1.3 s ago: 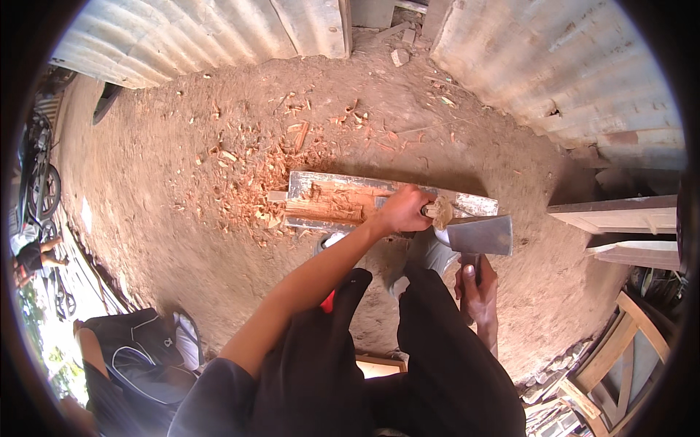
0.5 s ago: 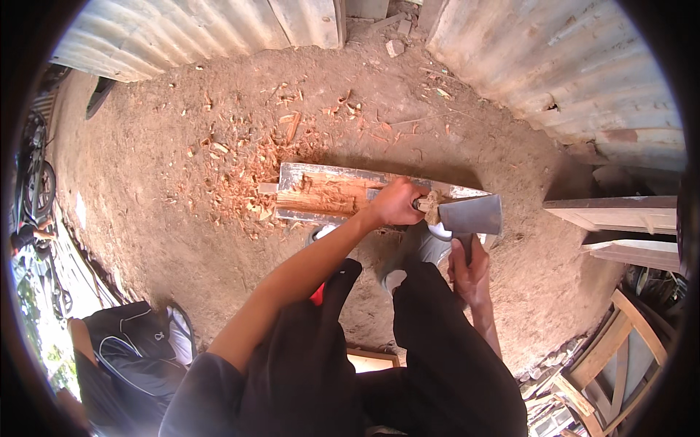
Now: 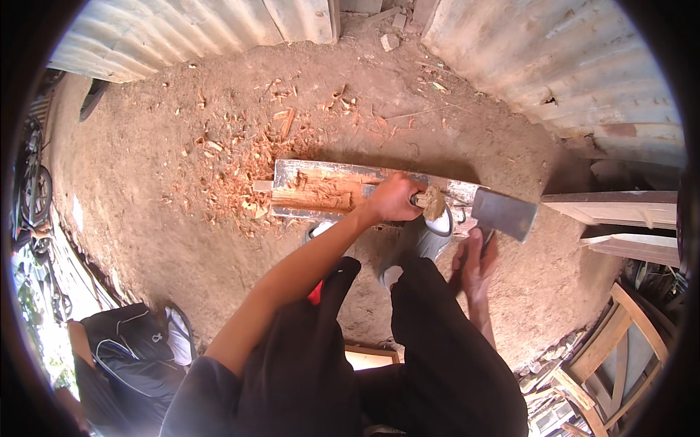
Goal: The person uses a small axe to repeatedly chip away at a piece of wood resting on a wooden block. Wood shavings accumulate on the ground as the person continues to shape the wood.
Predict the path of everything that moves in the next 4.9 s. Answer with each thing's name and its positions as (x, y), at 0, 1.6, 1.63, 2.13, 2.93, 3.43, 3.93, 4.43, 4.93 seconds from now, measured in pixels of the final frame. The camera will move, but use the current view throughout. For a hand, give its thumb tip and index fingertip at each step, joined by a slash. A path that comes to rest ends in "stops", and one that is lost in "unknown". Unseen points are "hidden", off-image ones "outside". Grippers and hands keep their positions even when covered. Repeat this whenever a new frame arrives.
small axe with dark handle: (501, 217) (477, 210) (478, 207) (494, 216) (489, 208) (505, 218) (478, 207) (502, 212) (471, 206)
right hand: (478, 229)/(469, 234) (468, 226)/(459, 230) (470, 226)/(462, 230) (473, 227)/(463, 230) (475, 226)/(470, 232) (477, 229)/(468, 231) (475, 225)/(465, 232) (476, 222)/(466, 228) (462, 226)/(456, 233)

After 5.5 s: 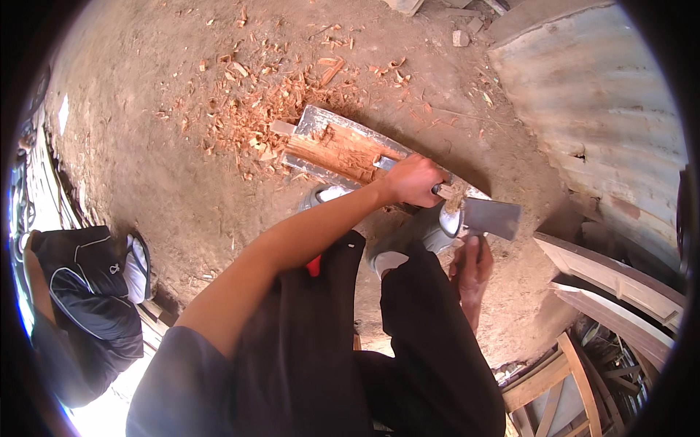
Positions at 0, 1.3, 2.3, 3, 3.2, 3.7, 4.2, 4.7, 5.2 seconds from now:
small axe with dark handle: (488, 221) (484, 208) (504, 243) (499, 238) (526, 240) (499, 241) (506, 235) (494, 236) (517, 246)
chisel with frayed wooden handle: (430, 187) (413, 176) (445, 218) (449, 202) (447, 204) (449, 208) (444, 206) stops
left hand: (433, 196)/(438, 184) (416, 190)/(421, 176) (446, 231)/(456, 220) (451, 212)/(459, 200) (451, 217)/(459, 204) (454, 220)/(459, 207) (448, 218)/(455, 205) (447, 217)/(454, 205) (446, 217)/(448, 205)
right hand: (476, 236)/(464, 237) (469, 228)/(460, 231) (492, 260)/(477, 259) (484, 252)/(475, 252) (505, 255)/(494, 253) (481, 256)/(474, 255) (486, 253)/(479, 254) (476, 253)/(470, 253) (488, 254)/(480, 253)

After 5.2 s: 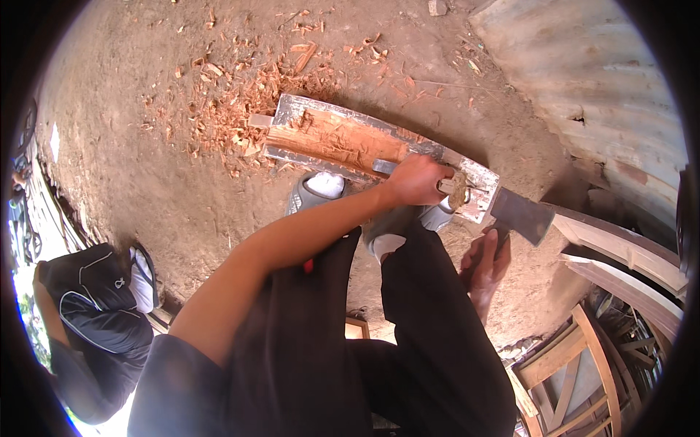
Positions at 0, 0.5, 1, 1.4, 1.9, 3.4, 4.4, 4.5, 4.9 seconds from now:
small axe with dark handle: (518, 219) (489, 207) (516, 219) (482, 210) (505, 221) (497, 217) (478, 200) (492, 198) (492, 196)
chisel with frayed wooden handle: (433, 182) (428, 181) (428, 179) (425, 181) (425, 183) (426, 172) (418, 172) (418, 169) (410, 164)
left hand: (441, 194)/(441, 182) (440, 190)/(439, 179) (438, 189)/(438, 177) (436, 192)/(437, 180) (435, 193)/(435, 181) (439, 184)/(437, 174) (429, 181)/(430, 171) (430, 178)/(430, 168) (420, 174)/(419, 164)
right hand: (488, 229)/(479, 229) (472, 229)/(466, 229) (481, 228)/(474, 227) (467, 228)/(461, 230) (479, 234)/(471, 235) (470, 228)/(464, 227) (462, 218)/(457, 222) (472, 218)/(466, 223) (465, 214)/(460, 214)

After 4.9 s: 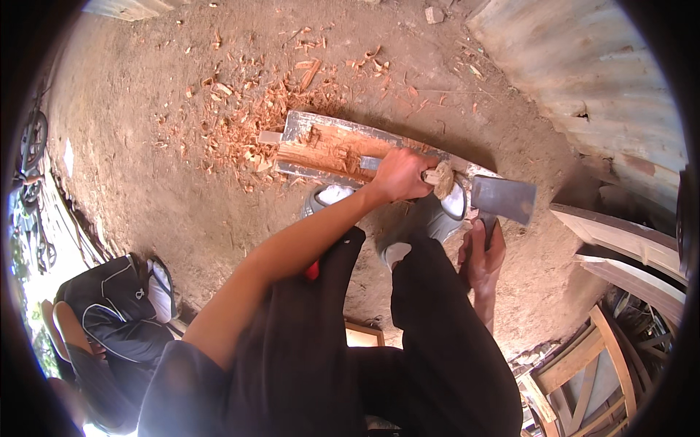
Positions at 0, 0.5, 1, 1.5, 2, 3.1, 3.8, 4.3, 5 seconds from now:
small axe with dark handle: (500, 202) (464, 192) (490, 212) (482, 210) (496, 200) (485, 201) (485, 203) (504, 213) (477, 204)
chisel with frayed wooden handle: (419, 175) (407, 181) (429, 193) (424, 185) (419, 178) (420, 182) (418, 183) (418, 190) (415, 183)
left hand: (429, 184)/(427, 175) (417, 191)/(420, 181) (439, 206)/(445, 193) (432, 195)/(435, 184) (429, 185)/(430, 174) (431, 191)/(431, 181) (425, 193)/(427, 183) (423, 198)/(432, 186) (425, 190)/(427, 179)
right hand: (473, 222)/(468, 222) (451, 220)/(452, 218) (476, 234)/(469, 229) (468, 234)/(465, 229) (470, 223)/(466, 219) (474, 216)/(469, 222) (469, 222)/(467, 222) (490, 234)/(478, 234) (466, 226)/(461, 228)

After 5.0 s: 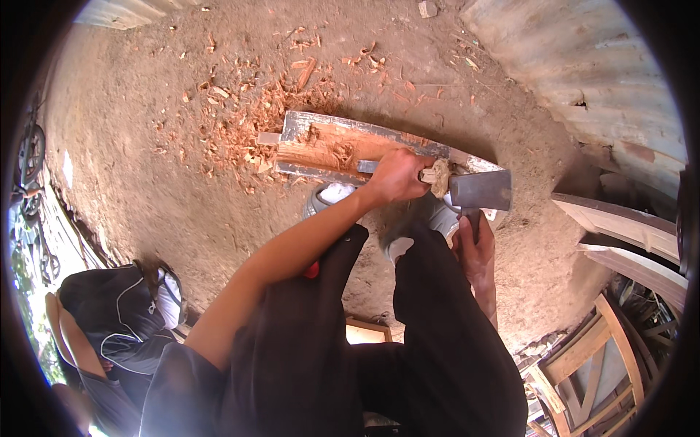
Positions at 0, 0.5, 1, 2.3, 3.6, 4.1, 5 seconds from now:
small axe with dark handle: (479, 193) (508, 190) (475, 188) (477, 191) (471, 186) (483, 178) (504, 185)
right hand: (469, 216)/(465, 218) (482, 212)/(473, 211) (463, 210)/(460, 214) (468, 210)/(464, 212) (462, 211)/(459, 211) (470, 204)/(468, 206) (468, 203)/(465, 202)

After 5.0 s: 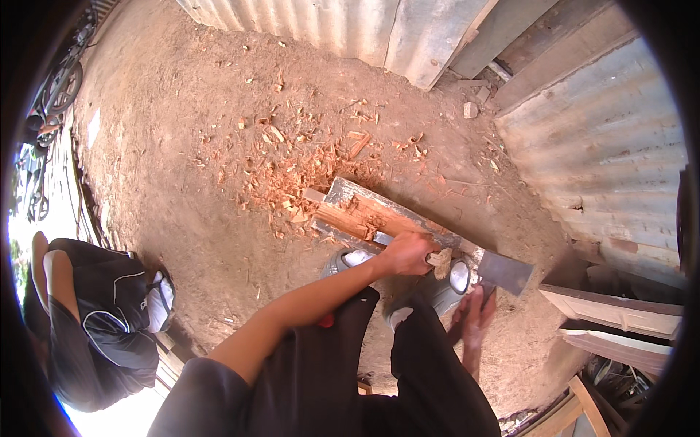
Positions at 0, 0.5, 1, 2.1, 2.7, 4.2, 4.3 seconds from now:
small axe with dark handle: (501, 275) (473, 271) (476, 270) (471, 259) (469, 259) (490, 251) (495, 258)
chisel with frayed wooden handle: (420, 256) (419, 256) (419, 253) (411, 248) (409, 248) (409, 243) (412, 242)
left hand: (424, 265)/(431, 253) (423, 266)/(433, 251) (425, 262)/(433, 247) (416, 258)/(425, 243) (413, 259)/(428, 239) (415, 253)/(423, 236) (417, 252)/(424, 236)
right hand: (469, 287)/(466, 286) (461, 287)/(458, 288) (466, 290)/(463, 290) (459, 279)/(454, 282) (458, 280)/(457, 284) (471, 268)/(465, 271) (464, 270)/(459, 273)

